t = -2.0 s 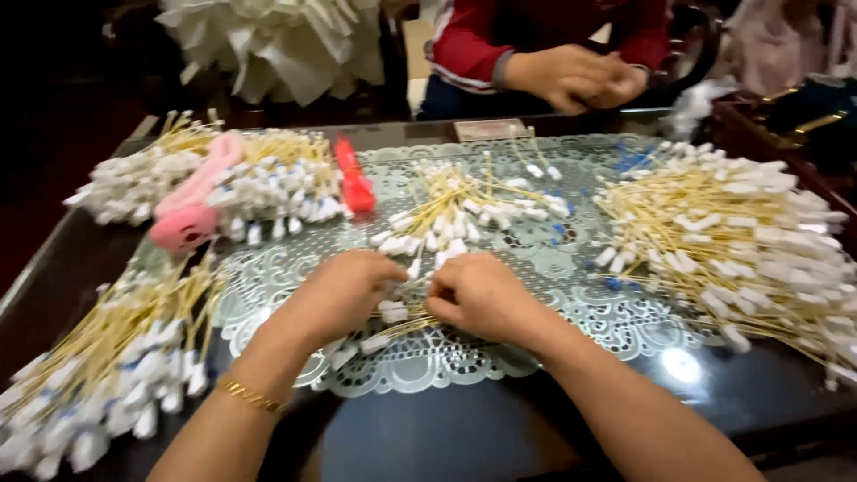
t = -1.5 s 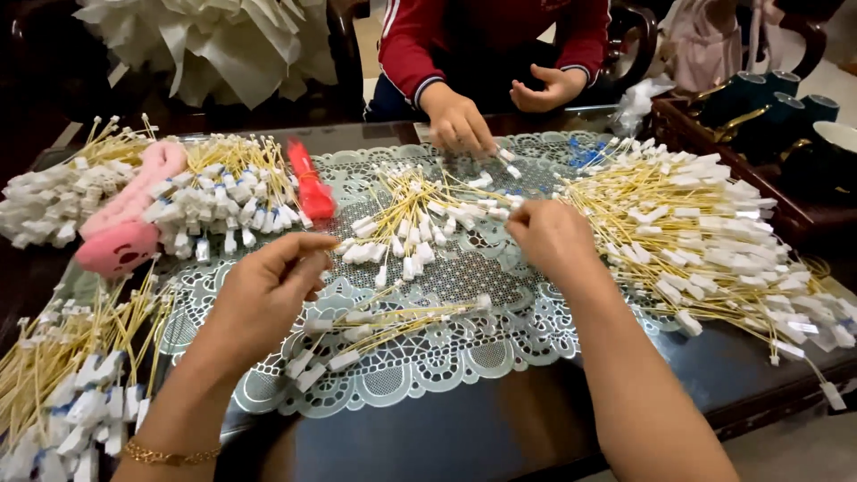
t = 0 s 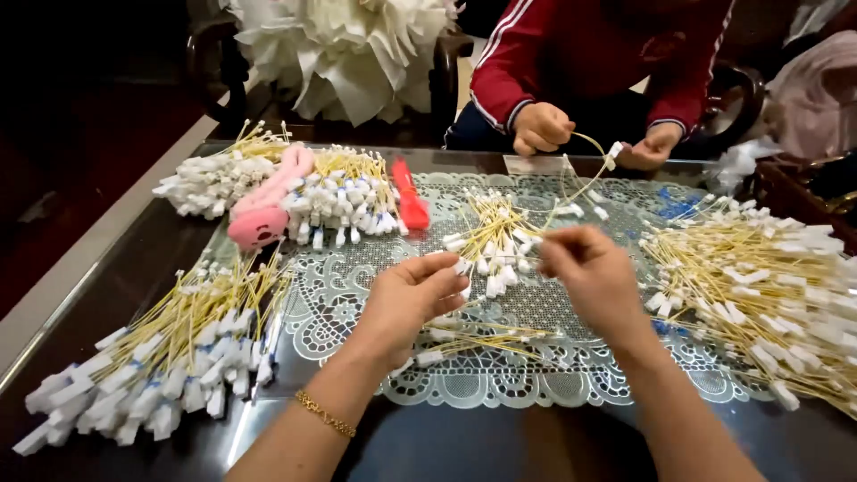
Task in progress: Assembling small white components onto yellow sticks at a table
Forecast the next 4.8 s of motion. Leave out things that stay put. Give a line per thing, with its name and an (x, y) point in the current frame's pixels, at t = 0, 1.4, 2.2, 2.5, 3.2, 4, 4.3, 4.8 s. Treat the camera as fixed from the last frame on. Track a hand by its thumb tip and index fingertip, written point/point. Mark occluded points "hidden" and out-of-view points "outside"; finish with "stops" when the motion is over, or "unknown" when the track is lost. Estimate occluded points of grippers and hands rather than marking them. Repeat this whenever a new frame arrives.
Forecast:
yellow wire with white connector: (479, 261) (479, 269) (484, 275) (485, 272) (485, 275) (475, 276) (423, 250) (278, 303)
small blue clip: (541, 238) (484, 271) (488, 276) (491, 271) (490, 273) (476, 275) hidden hidden
left hand: (450, 272)/(453, 258) (473, 286)/(475, 266) (475, 291)/(481, 270) (477, 286)/(480, 272) (479, 288)/(480, 272) (476, 281)/(480, 267) (410, 269)/(420, 256) (278, 326)/(286, 311)
right hand: (542, 247)/(543, 238) (492, 277)/(482, 265) (488, 275)/(486, 268) (497, 271)/(493, 266) (495, 272)/(489, 265) (487, 295)/(475, 268) (482, 295)/(468, 268) (464, 327)/(466, 328)

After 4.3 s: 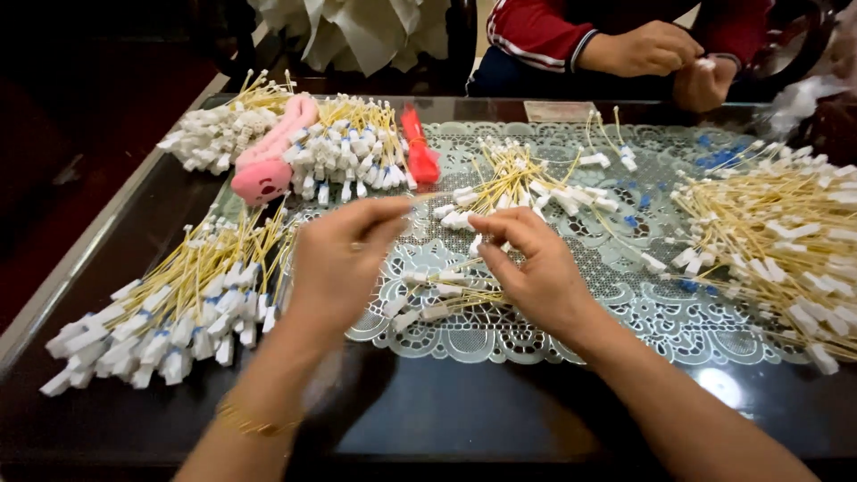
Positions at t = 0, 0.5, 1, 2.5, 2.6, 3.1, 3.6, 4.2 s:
yellow wire with white connector: (418, 199) (274, 256) hidden hidden hidden hidden hidden hidden
yellow wire with white connector: (439, 274) (439, 274) (476, 240) (483, 225) (484, 232) (479, 234) stops
small blue clip: hidden hidden hidden (565, 185) (522, 207) (478, 239) (479, 229) (476, 230)
left hand: (405, 221)/(415, 207) (276, 280)/(283, 265) (472, 244)/(482, 233) (449, 242)/(453, 222) (460, 244)/(462, 224) (476, 249)/(473, 229) (481, 246)/(475, 225) (472, 247)/(470, 227)
right hand: (485, 250)/(470, 220) (468, 283)/(471, 284) (483, 245)/(483, 244) (573, 194)/(571, 181) (521, 215)/(519, 199) (476, 239)/(481, 229) (483, 236)/(481, 224) (481, 238)/(475, 224)

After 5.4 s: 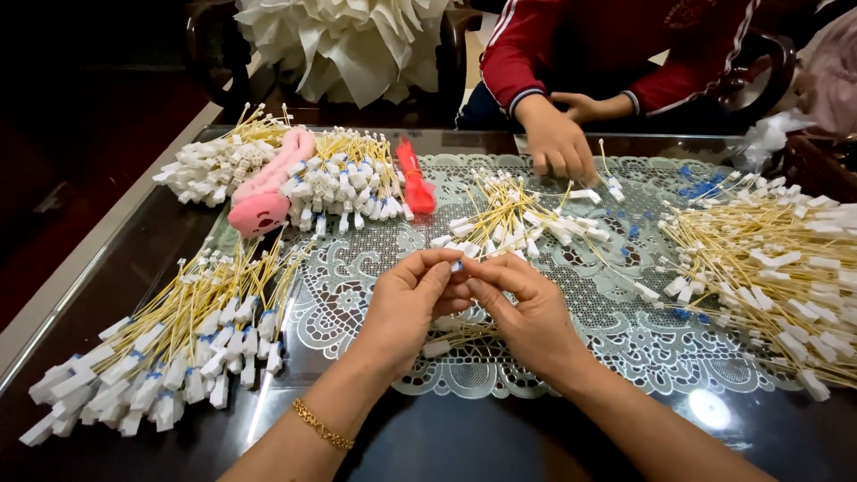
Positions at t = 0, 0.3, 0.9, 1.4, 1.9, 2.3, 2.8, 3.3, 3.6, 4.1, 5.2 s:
yellow wire with white connector: (455, 266) (458, 266) (460, 268) (383, 248) (280, 277) hidden hidden hidden hidden hidden hidden
small blue clip: (457, 266) (460, 266) (460, 268) (371, 252) hidden hidden hidden hidden hidden hidden hidden
yellow wire with white connector: hidden hidden hidden (444, 308) (444, 308) (466, 299) (479, 267) (470, 239) (457, 260) (467, 258) (470, 269)
small blue clip: hidden hidden hidden hidden hidden hidden hidden hidden hidden (508, 246) (474, 267)
left hand: (444, 267)/(460, 258) (449, 270)/(459, 258) (455, 270)/(462, 255) (367, 265)/(369, 246) (291, 296)/(291, 275) (428, 310)/(432, 297) (444, 293)/(430, 243) (444, 249)/(448, 233) (441, 271)/(440, 251) (458, 277)/(450, 254) (459, 277)/(460, 258)
right hand: (471, 281)/(459, 262) (476, 279)/(463, 260) (474, 280)/(458, 264) (496, 265)/(487, 249) (465, 300)/(470, 299) (481, 288)/(482, 290) (534, 253)/(528, 274) (646, 235)/(638, 235) (626, 248)/(627, 251) (505, 262)/(509, 246) (483, 272)/(477, 261)

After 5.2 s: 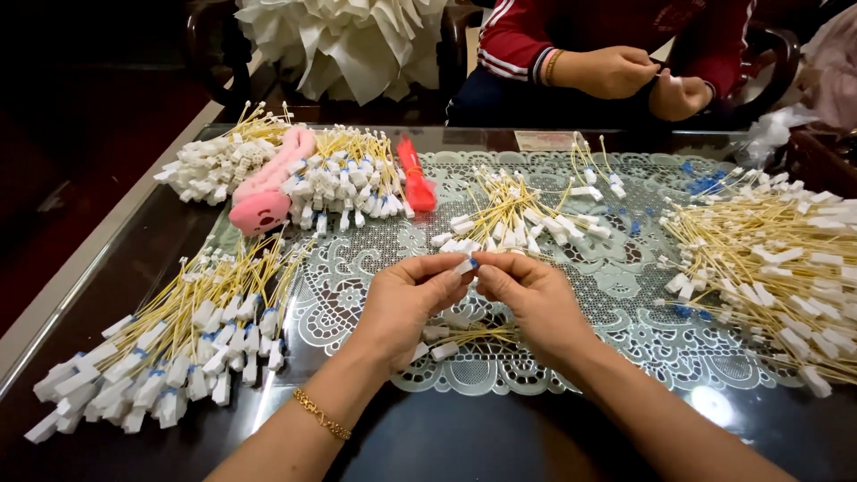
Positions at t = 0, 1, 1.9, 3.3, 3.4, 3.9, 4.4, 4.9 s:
yellow wire with white connector: (470, 265) (428, 230) hidden hidden hidden hidden hidden hidden
yellow wire with white connector: hidden (488, 321) (478, 323) (516, 269) (512, 263) (495, 262) (480, 258) (475, 256)
small blue clip: hidden hidden hidden hidden (593, 211) (512, 241) (490, 247) (481, 252)
left hand: (459, 273)/(460, 255) (411, 246)/(419, 234) (453, 339)/(453, 313) (458, 268)/(468, 257) (455, 267)/(469, 258) (457, 267)/(470, 256) (464, 268)/(472, 258) (467, 264)/(472, 254)
right hand: (484, 268)/(477, 258) (520, 234)/(510, 219) (483, 327)/(499, 322) (626, 216)/(634, 220) (590, 214)/(598, 209) (523, 241)/(510, 235) (491, 259)/(491, 240) (477, 262)/(478, 245)

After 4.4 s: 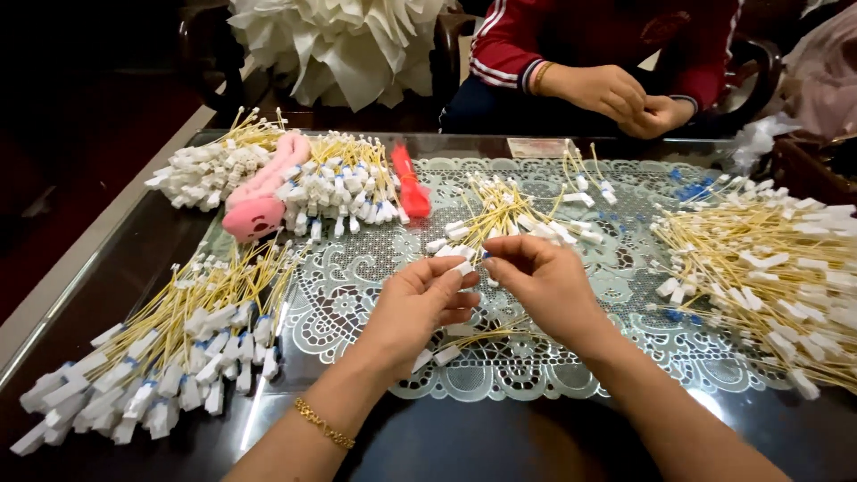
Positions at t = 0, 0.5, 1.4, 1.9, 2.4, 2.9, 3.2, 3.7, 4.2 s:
yellow wire with white connector: (475, 264) (470, 262) (465, 262) (463, 266) (459, 266) (378, 243) (253, 290) hidden hidden
small blue clip: (485, 253) (476, 258) (467, 261) (467, 265) (464, 265) (362, 247) hidden hidden hidden
yellow wire with white connector: hidden hidden hidden hidden hidden (474, 329) (474, 329) (483, 288) (493, 266)
left hand: (459, 273)/(467, 264) (462, 270)/(467, 259) (450, 263)/(462, 259) (451, 269)/(465, 259) (451, 269)/(467, 262) (343, 273)/(355, 258) (236, 304)/(234, 280) (473, 295)/(482, 286) (446, 276)/(454, 266)
right hand: (486, 265)/(485, 245) (472, 268)/(473, 250) (476, 268)/(467, 255) (471, 274)/(464, 260) (466, 272)/(460, 262) (461, 297)/(444, 286) (455, 334)/(456, 331) (474, 299)/(474, 290) (633, 212)/(623, 216)

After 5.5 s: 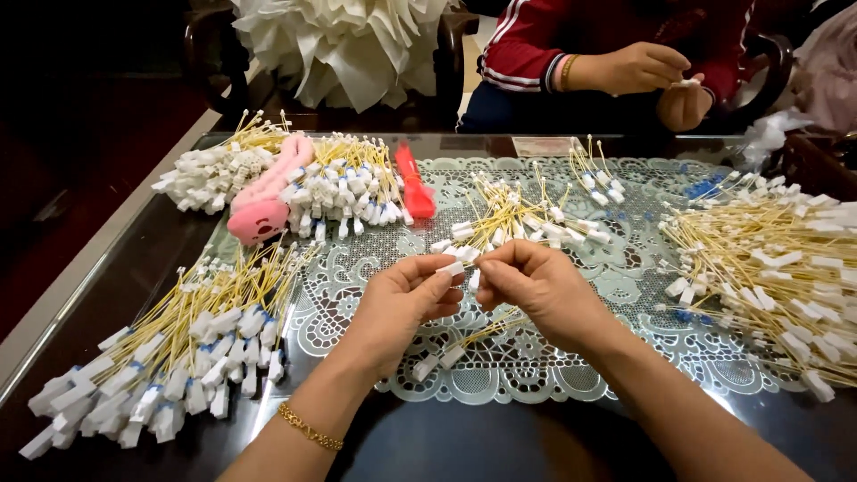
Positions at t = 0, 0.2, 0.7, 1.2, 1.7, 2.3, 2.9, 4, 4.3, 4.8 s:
yellow wire with white connector: (469, 262) (470, 264) (469, 268) (465, 272) (461, 268) (469, 274) (459, 261) (449, 259) (312, 247) hidden
small blue clip: (478, 261) (479, 258) (474, 264) (470, 265) (467, 263) (474, 268) (464, 258) (453, 257) (317, 243) hidden
left hand: (449, 275)/(453, 262) (450, 275)/(456, 263) (462, 280)/(465, 264) (465, 280)/(465, 262) (459, 277)/(455, 259) (473, 288)/(467, 266) (454, 276)/(452, 254) (441, 272)/(451, 258) (305, 261)/(311, 244) (405, 354)/(398, 314)
right hand: (483, 266)/(475, 268) (485, 259)/(479, 256) (478, 270)/(472, 261) (478, 269)/(471, 260) (477, 269)/(463, 260) (484, 272)/(471, 266) (479, 266)/(463, 253) (475, 274)/(453, 266) (460, 339)/(459, 331) (456, 351)/(458, 338)

